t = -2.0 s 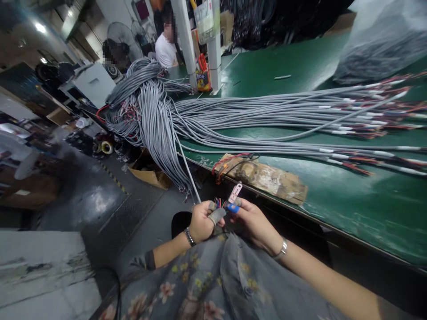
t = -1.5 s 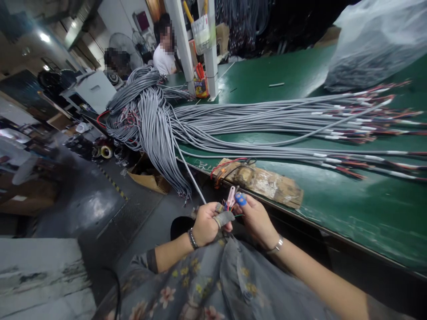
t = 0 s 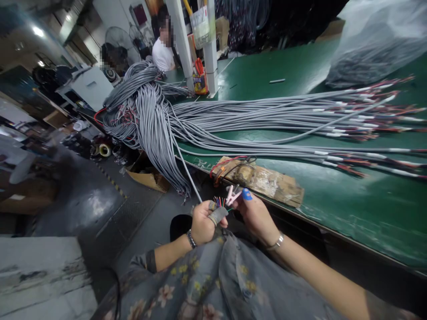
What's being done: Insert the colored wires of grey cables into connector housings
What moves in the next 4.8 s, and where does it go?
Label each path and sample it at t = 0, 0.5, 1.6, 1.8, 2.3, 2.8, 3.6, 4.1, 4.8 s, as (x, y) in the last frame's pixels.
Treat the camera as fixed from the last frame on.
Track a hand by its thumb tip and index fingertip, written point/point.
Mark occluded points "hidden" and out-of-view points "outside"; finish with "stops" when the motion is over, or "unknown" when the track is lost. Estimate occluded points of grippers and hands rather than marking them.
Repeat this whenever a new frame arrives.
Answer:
single grey cable: (188, 174) (188, 174) (188, 175) (188, 176) (186, 176) (185, 175) (185, 178) (188, 186) (187, 199)
small bunch of grey cables: hidden hidden hidden hidden hidden hidden hidden (268, 157) (260, 154)
left hand: (227, 206)/(221, 215) (229, 207)/(222, 216) (228, 207)/(221, 215) (228, 208)/(221, 217) (221, 209)/(217, 213) (224, 207)/(225, 212) (212, 206)/(208, 212) (221, 222)/(221, 217) (208, 157)/(210, 145)
right hand: (242, 189)/(232, 199) (240, 187)/(228, 191) (240, 187)/(227, 191) (243, 188)/(229, 191) (239, 190)/(230, 195) (241, 187)/(226, 192) (242, 192)/(231, 198) (245, 198)/(237, 203) (241, 205)/(241, 206)

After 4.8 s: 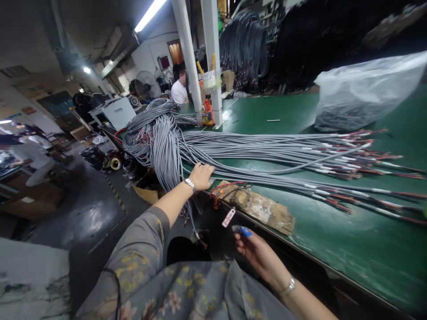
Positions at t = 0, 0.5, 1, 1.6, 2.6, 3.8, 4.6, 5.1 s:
small bunch of grey cables: (257, 181) (242, 180) (223, 150) (120, 172) (205, 241) (197, 231) (201, 232) (200, 227)
left hand: (211, 180)/(214, 169) (205, 183)/(201, 173) (198, 155)/(193, 157) (103, 148)/(115, 153) (214, 246)/(214, 250) (218, 231)/(222, 236) (225, 245)/(220, 253) (226, 234)/(219, 246)
right hand: (239, 229)/(239, 230) (243, 231)/(242, 233) (239, 233)/(239, 236) (235, 235)/(236, 239) (222, 245)/(219, 247) (211, 250)/(216, 264) (218, 232)/(223, 237) (218, 227)/(224, 235)

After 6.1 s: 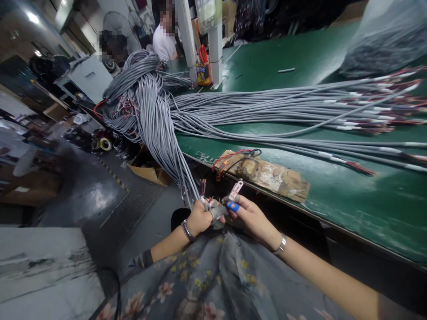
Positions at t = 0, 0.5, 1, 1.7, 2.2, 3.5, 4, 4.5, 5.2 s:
small bunch of grey cables: (203, 202) (201, 202) (203, 202) (202, 202) (205, 203) (207, 189) (207, 191) stops
left hand: (230, 206)/(224, 222) (224, 201)/(222, 216) (228, 207)/(221, 221) (230, 210)/(220, 223) (232, 214)/(220, 225) (232, 207)/(224, 210) (233, 211)/(224, 214) stops
right hand: (227, 203)/(228, 207) (225, 208)/(231, 212) (229, 206)/(231, 211) (230, 203)/(231, 210) (222, 209)/(224, 208) (244, 181)/(228, 189) (247, 180)/(230, 188) (240, 184)/(231, 192) (243, 179)/(230, 185)

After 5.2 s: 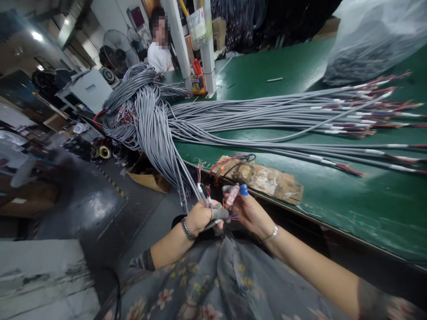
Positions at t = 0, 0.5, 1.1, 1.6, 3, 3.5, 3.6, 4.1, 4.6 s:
small bunch of grey cables: (204, 198) (202, 202) (202, 200) (204, 200) (202, 207) (201, 206) (201, 205) (203, 205) (199, 211)
left hand: (232, 212)/(222, 220) (230, 212)/(223, 224) (232, 208)/(223, 221) (233, 209)/(223, 222) (229, 210)/(223, 225) (223, 204)/(222, 220) (225, 204)/(223, 219) (227, 205)/(224, 221) (224, 209)/(220, 224)
right hand: (239, 184)/(228, 190) (238, 189)/(230, 196) (239, 185)/(226, 191) (236, 186)/(227, 190) (240, 188)/(229, 192) (242, 188)/(229, 197) (241, 189)/(226, 197) (237, 188)/(225, 192) (234, 208)/(225, 210)

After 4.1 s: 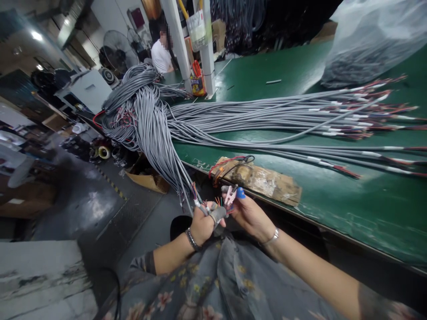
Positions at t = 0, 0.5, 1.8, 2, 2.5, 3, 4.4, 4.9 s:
left hand: (226, 206)/(223, 222) (223, 210)/(219, 225) (222, 209)/(219, 222) (225, 209)/(222, 221) (228, 211)/(223, 223) (227, 209)/(221, 224) (223, 206)/(220, 219) (230, 220)/(222, 229)
right hand: (236, 189)/(224, 193) (233, 209)/(224, 211) (236, 195)/(228, 202) (239, 189)/(231, 202) (238, 186)/(226, 191) (238, 189)/(228, 198) (234, 197)/(225, 203) (221, 213)/(223, 213)

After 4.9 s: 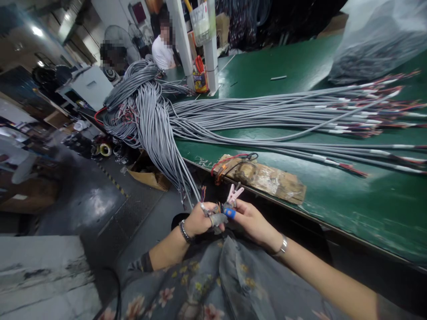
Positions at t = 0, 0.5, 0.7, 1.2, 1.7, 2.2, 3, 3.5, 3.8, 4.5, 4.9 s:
left hand: (232, 218)/(224, 227) (227, 209)/(223, 222) (229, 211)/(224, 224) (225, 207)/(223, 222) (221, 205)/(222, 219) (222, 209)/(219, 221) (230, 208)/(225, 222) (225, 204)/(223, 218) (227, 203)/(223, 217) (232, 218)/(225, 226) (229, 212)/(223, 224)
right hand: (223, 211)/(225, 211) (223, 207)/(224, 208) (220, 207)/(223, 209) (224, 205)/(226, 209) (223, 205)/(224, 208) (227, 203)/(226, 207) (241, 184)/(230, 195) (240, 187)/(231, 197) (241, 185)/(226, 192) (225, 209)/(225, 212) (226, 210)/(223, 209)

